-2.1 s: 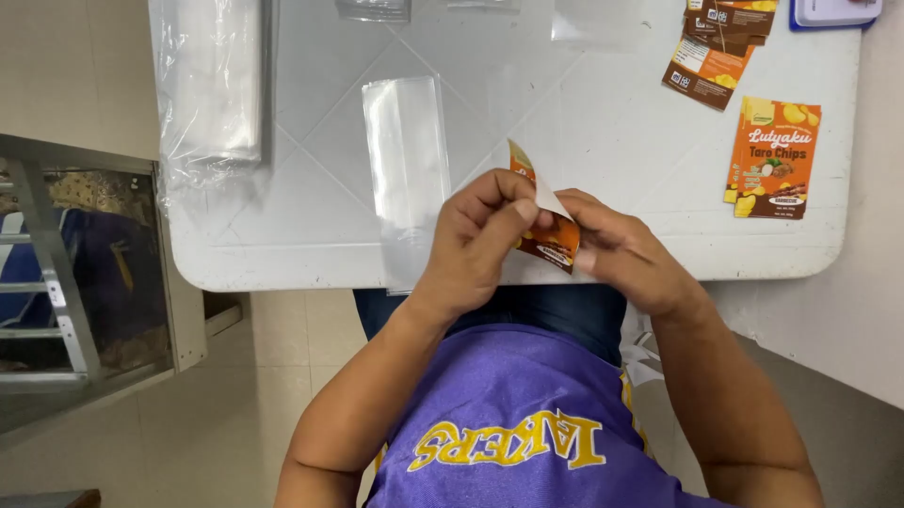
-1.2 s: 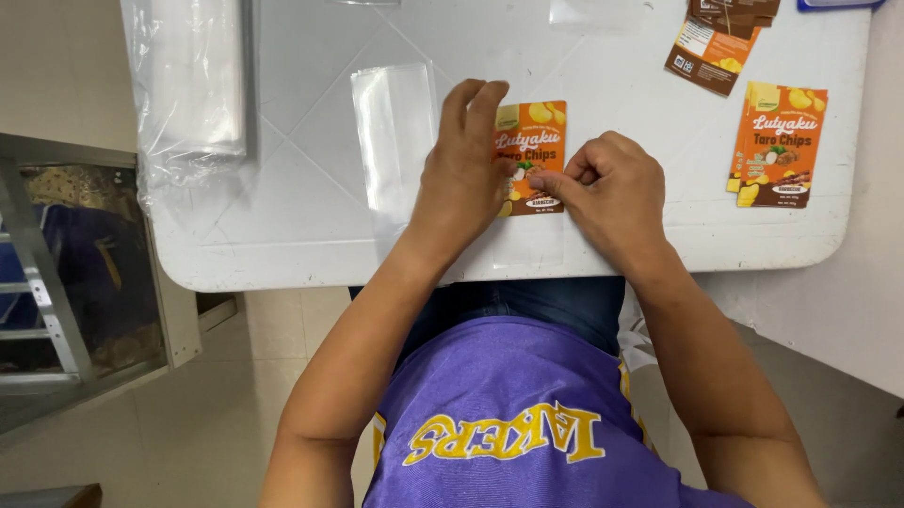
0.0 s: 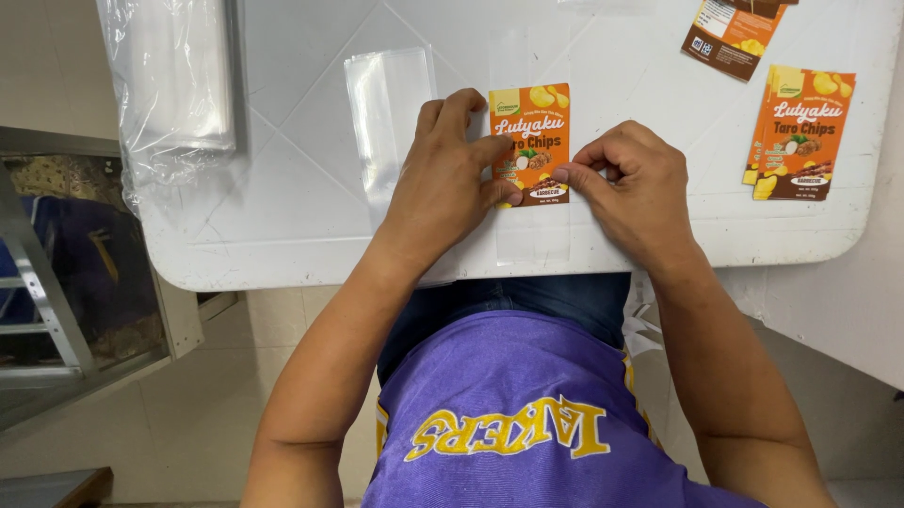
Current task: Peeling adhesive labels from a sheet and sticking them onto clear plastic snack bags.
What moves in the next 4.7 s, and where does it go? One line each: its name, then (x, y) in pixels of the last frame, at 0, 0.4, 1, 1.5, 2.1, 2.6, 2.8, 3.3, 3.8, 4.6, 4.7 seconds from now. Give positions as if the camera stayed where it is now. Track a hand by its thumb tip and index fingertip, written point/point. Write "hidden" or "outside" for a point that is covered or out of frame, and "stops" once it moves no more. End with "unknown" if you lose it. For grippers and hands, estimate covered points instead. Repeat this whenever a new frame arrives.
orange taro chips label: (530, 145) (529, 145) (531, 143) (531, 143) (530, 152) (542, 140) (529, 139) (525, 144) (692, 69) outside outside
clear plastic snack bag: (530, 155) (530, 155) (530, 155) (530, 155) (530, 155) (535, 153) (526, 153) (523, 165) (679, 66) outside outside
white label backing paper: hidden hidden hidden hidden hidden hidden (513, 213) (432, 279) (415, 246) (657, 365) (676, 377)
left hand: (519, 194)/(509, 153) (515, 192)/(511, 134) (522, 195)/(512, 134) (521, 195)/(511, 137) (515, 191)/(507, 148) (506, 130)/(480, 27) (469, 238)/(469, 139) (411, 282)/(370, 280) (379, 244)/(384, 231) (641, 402)/(681, 344) (640, 397)/(674, 343)
right hand: (553, 167)/(576, 171) (553, 166)/(575, 170) (556, 165)/(576, 166) (556, 144)/(581, 136) (541, 110)/(532, 97) (544, 115)/(530, 96) (517, 137)/(535, 103) (481, 205)/(481, 176) (778, 87)/(762, 85) (774, 7)/outside (871, 49)/(878, 8)

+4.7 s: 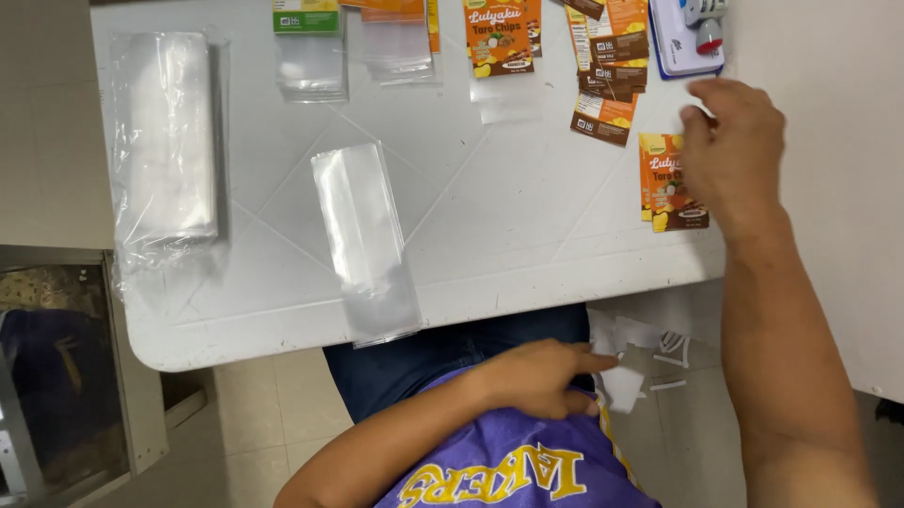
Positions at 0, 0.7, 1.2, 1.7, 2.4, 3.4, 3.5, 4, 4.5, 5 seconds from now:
orange taro chips label: (675, 182) (688, 176) (652, 171) (541, 208) (462, 256) (462, 254) (461, 253) (460, 239) (460, 236) (459, 232)
clear plastic snack bag: (366, 240) (359, 239) (468, 234) (471, 223) (463, 210) stops
left hand: (593, 411)/(615, 359) (385, 342)/(377, 305) (476, 319)/(485, 287) (498, 320)/(484, 277) (495, 251)/(473, 255) (502, 253)/(469, 264) (501, 253)/(468, 263) (500, 251)/(465, 260) stops
right hand: (688, 113)/(684, 88) (702, 176)/(721, 163) (695, 162)/(722, 160) (576, 208)/(592, 196) (516, 257)/(525, 227) (524, 254)/(543, 231) (522, 254)/(542, 232) (516, 250)/(534, 236) (516, 247)/(529, 236) (518, 247)/(538, 230)

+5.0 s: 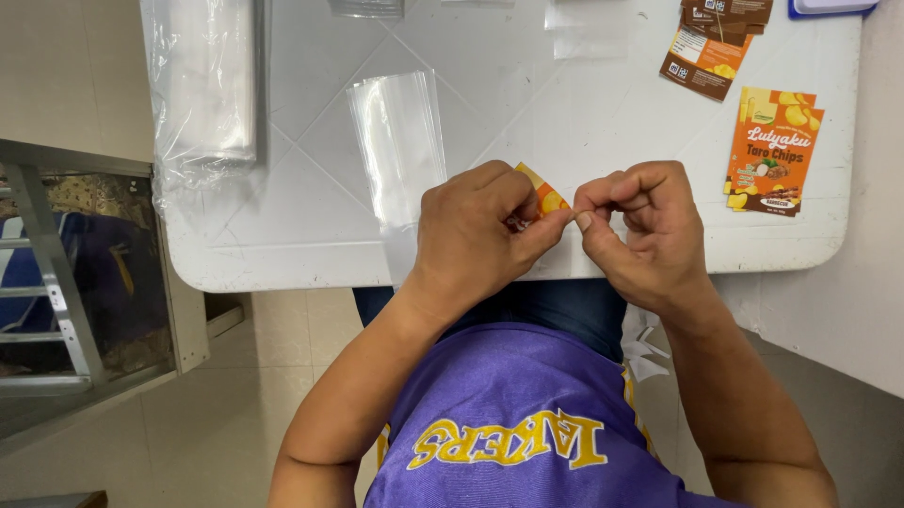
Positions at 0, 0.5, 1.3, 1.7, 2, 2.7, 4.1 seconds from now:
orange taro chips label: (538, 196) (555, 151) (558, 154) (561, 154) (541, 154) (557, 152) (542, 177)
left hand: (567, 211)/(525, 223) (575, 204)/(576, 196) (573, 197)/(574, 206) (567, 198)/(567, 211) (578, 201)/(576, 209) (575, 202)/(575, 214) (518, 175)/(515, 116)
right hand: (584, 214)/(612, 198) (608, 191)/(654, 177) (592, 195)/(627, 197) (585, 199)/(625, 199) (594, 198)/(636, 196) (595, 203)/(643, 194) (547, 186)/(572, 188)

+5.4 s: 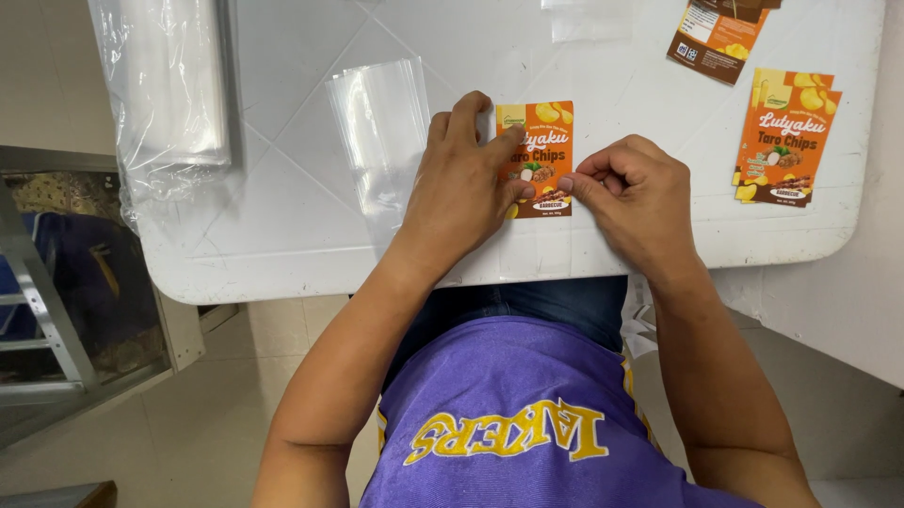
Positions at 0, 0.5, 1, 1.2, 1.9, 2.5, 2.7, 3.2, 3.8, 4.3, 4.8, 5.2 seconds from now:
orange taro chips label: (537, 159) (535, 159) (534, 158) (534, 158) (535, 156) (536, 157) (535, 157) (535, 155) (535, 156) (534, 156) (536, 154) (553, 152)
clear plastic snack bag: (535, 165) (535, 165) (535, 165) (535, 165) (535, 165) (535, 165) (535, 165) (535, 165) (535, 165) (535, 165) (536, 168) (560, 170)
left hand: (534, 186)/(519, 131) (533, 194)/(517, 134) (529, 194)/(516, 134) (529, 193)/(515, 136) (529, 191)/(515, 134) (534, 190)/(517, 131) (534, 189)/(517, 131) (531, 187)/(518, 130) (533, 186)/(517, 130) (526, 182)/(517, 132) (479, 159)/(490, 77) (511, 148)/(493, 61)
right hand: (560, 175)/(580, 175) (561, 174)/(579, 178) (560, 173)/(578, 177) (560, 174)/(578, 178) (560, 174)/(578, 178) (562, 174)/(581, 172) (562, 173)/(580, 173) (563, 171)/(581, 171) (568, 157)/(585, 157) (574, 77)/(602, 86) (559, 115)/(548, 94) (562, 113)/(550, 92)

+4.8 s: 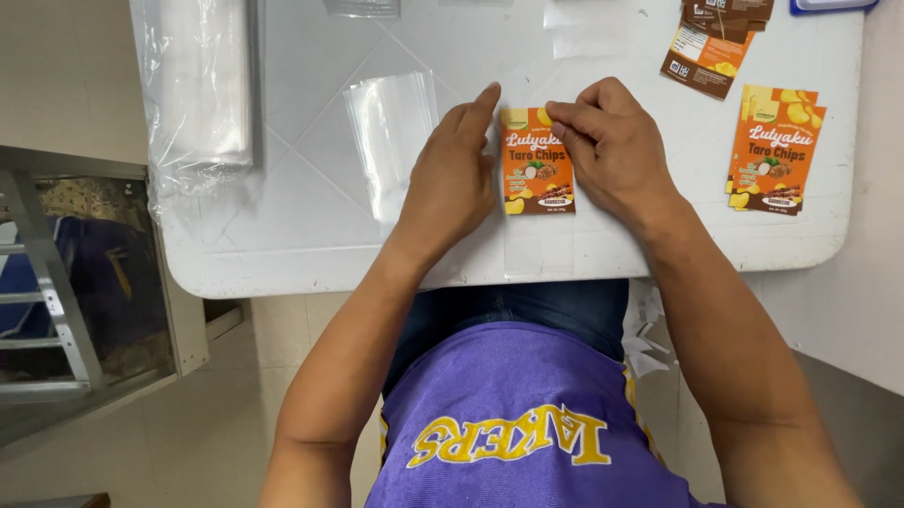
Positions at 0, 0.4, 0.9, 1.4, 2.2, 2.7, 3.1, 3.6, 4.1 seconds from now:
orange taro chips label: (538, 161) (555, 158) (549, 154) (526, 162) (549, 158) (529, 152) outside outside outside
clear plastic snack bag: (538, 171) (559, 171) (555, 173) (529, 175) (558, 172) (542, 156) outside outside (589, 13)
white label backing paper: hidden hidden hidden (510, 360) (650, 345) hidden hidden hidden hidden
clear plastic snack bag: hidden hidden hidden hidden (414, 154) (414, 154) (414, 154) (414, 154) (411, 179)
left hand: (485, 163)/(496, 87) (515, 153)/(500, 72) (521, 154)/(481, 55) (484, 347)/(500, 309) (600, 297)/(574, 217) (525, 226)/(534, 208) outside (603, 60)/(600, 2) (443, 319)/(429, 246)
right hand: (560, 124)/(550, 105) (563, 122)/(552, 103) (553, 124)/(551, 104) (502, 215)/(547, 114) (564, 183)/(569, 134) (630, 182)/(641, 151) (640, 183)/(646, 160) (644, 178)/(650, 159) (745, 179)/(824, 189)

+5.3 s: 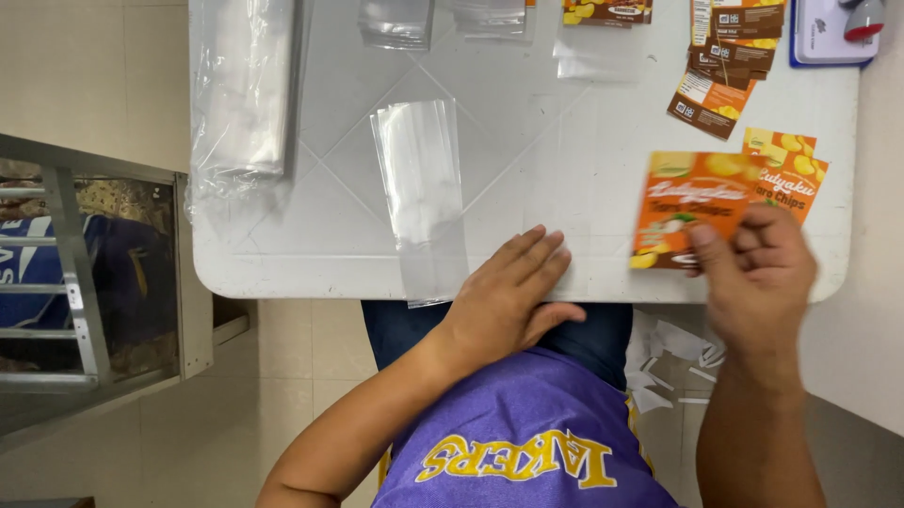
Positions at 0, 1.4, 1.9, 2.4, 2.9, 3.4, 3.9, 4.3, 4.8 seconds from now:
orange taro chips label: (695, 210) (553, 231) (552, 224) (556, 223) (556, 218) (556, 217) (558, 210) (582, 177) (591, 177)
clear plastic snack bag: (534, 205) (560, 182) (560, 182) (560, 182) (560, 182) (560, 182) (560, 182) hidden hidden
left hand: (579, 309)/(564, 254) (589, 236)/(560, 236) (585, 233)/(554, 237) (586, 228)/(555, 238) (584, 222)/(556, 238) (587, 223)/(557, 236) (590, 222)/(562, 223) (591, 226)/(590, 217) (589, 222)/(595, 225)
right hand: (696, 228)/(724, 218) (609, 243)/(638, 215) (601, 236)/(627, 219) (600, 234)/(626, 221) (604, 231)/(628, 214) (606, 234)/(637, 213) (604, 232)/(637, 214) (622, 218)/(672, 201) (604, 221)/(643, 214)

